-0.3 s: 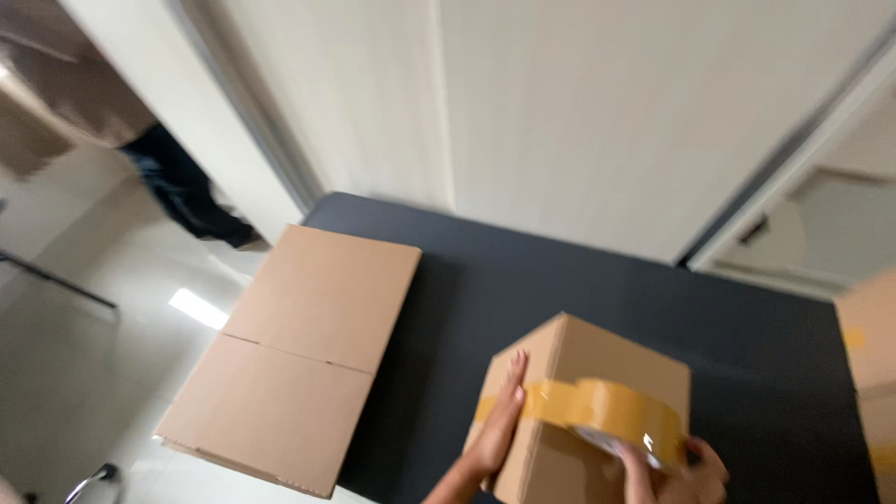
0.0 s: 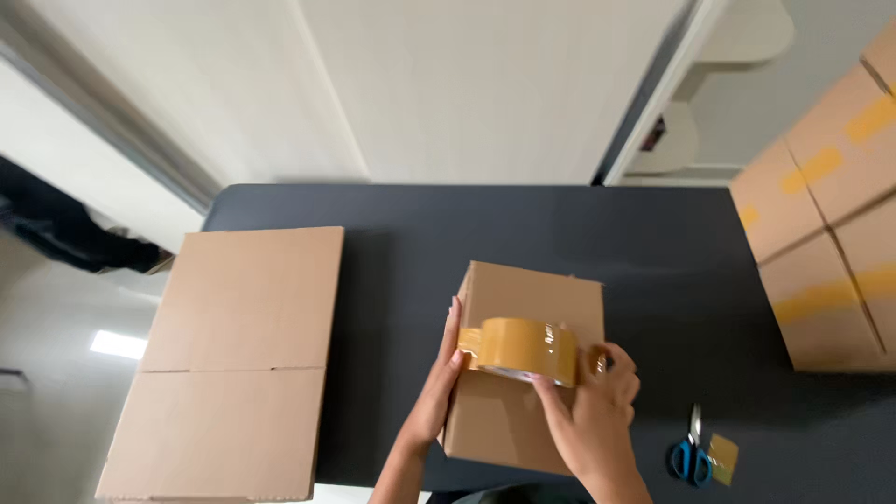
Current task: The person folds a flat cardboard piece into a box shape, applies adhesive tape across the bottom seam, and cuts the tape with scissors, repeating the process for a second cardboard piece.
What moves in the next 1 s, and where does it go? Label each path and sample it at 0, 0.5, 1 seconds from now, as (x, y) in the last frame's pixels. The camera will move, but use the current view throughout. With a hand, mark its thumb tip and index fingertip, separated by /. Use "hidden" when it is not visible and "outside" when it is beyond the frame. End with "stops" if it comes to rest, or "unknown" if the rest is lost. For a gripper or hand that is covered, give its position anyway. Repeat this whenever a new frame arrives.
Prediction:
left hand: (461, 350)/(453, 301) (479, 399)/(471, 322) (507, 390)/(470, 325)
right hand: (538, 378)/(567, 338) (530, 379)/(560, 331) (572, 370)/(562, 330)

